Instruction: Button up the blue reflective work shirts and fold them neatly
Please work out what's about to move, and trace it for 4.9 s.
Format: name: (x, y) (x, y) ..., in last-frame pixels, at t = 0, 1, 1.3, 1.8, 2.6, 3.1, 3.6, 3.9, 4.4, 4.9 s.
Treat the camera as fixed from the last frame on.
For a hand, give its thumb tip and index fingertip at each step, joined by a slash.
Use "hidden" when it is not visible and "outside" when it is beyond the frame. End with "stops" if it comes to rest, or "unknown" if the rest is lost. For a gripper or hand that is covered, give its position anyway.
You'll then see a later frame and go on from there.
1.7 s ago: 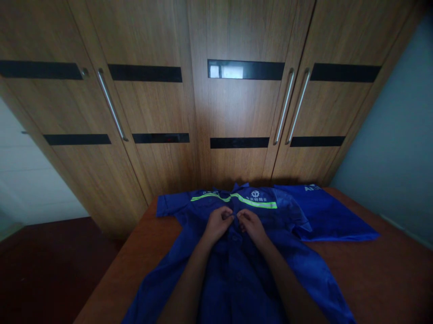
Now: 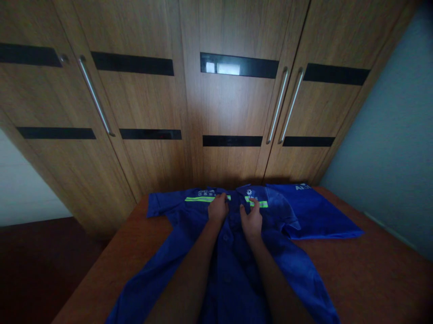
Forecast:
left hand: (226, 203)/(228, 199) (229, 198)/(227, 198) (231, 201)/(232, 201) (229, 201)/(230, 200) (230, 203)/(234, 202) (231, 198)/(231, 202) (234, 204)/(233, 206) (234, 205)/(233, 206) (232, 206)/(232, 207) (210, 198)/(211, 191)
right hand: (242, 205)/(249, 200) (239, 202)/(237, 197) (238, 204)/(236, 198) (237, 203)/(235, 199) (233, 208)/(235, 199) (226, 215)/(229, 197) (237, 205)/(234, 203) (239, 204)/(237, 204) (238, 205)/(237, 205) (236, 208)/(238, 198)

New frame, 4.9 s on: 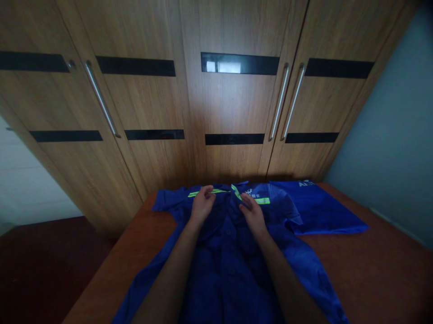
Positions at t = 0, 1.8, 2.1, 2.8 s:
left hand: (214, 195)/(215, 188) (163, 210)/(164, 213) (172, 202)/(171, 205) (159, 206)/(157, 204)
right hand: (240, 204)/(241, 195) (281, 187)/(279, 193) (279, 192)/(280, 196) (278, 188)/(278, 185)

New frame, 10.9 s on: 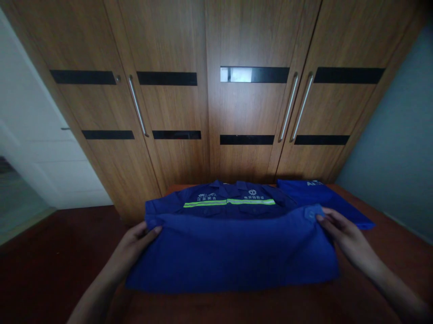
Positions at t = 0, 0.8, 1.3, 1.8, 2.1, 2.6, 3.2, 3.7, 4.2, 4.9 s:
left hand: (160, 229)/(165, 231) (168, 232)/(167, 230) (148, 258)/(150, 252) (189, 245)/(190, 230) (239, 257)/(241, 235) (241, 261)/(238, 234) (250, 250)/(248, 228) unknown
right hand: (319, 218)/(311, 211) (305, 234)/(303, 228) (322, 256)/(315, 248) (287, 242)/(283, 228) (247, 250)/(241, 232) (253, 249)/(250, 230) (287, 197)/(289, 201) (288, 196)/(288, 196) (311, 206)/(307, 208) (263, 230)/(260, 215)

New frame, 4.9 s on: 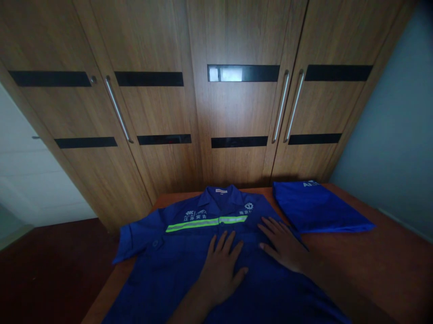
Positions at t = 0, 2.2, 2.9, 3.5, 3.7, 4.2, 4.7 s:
blue work shirt with reflective stripe: (222, 257) (223, 257) (225, 258) (225, 257) (224, 257) (226, 251) (228, 248)

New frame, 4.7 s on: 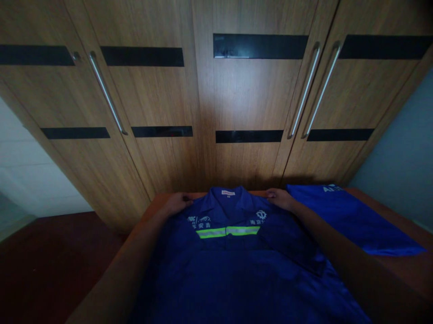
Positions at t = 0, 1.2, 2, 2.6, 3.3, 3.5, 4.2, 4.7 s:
blue work shirt with reflective stripe: (233, 261) (235, 316) outside outside outside (236, 320) outside (239, 319)
left hand: (193, 203)/(193, 204) outside outside outside (245, 304)/(239, 258) (224, 307)/(219, 261) (185, 305)/(183, 268) outside/(274, 315)
right hand: (269, 199)/(264, 198) outside/(332, 322) outside outside (248, 290)/(242, 257) (275, 284)/(268, 252) (331, 282)/(324, 257) (351, 284)/(320, 284)

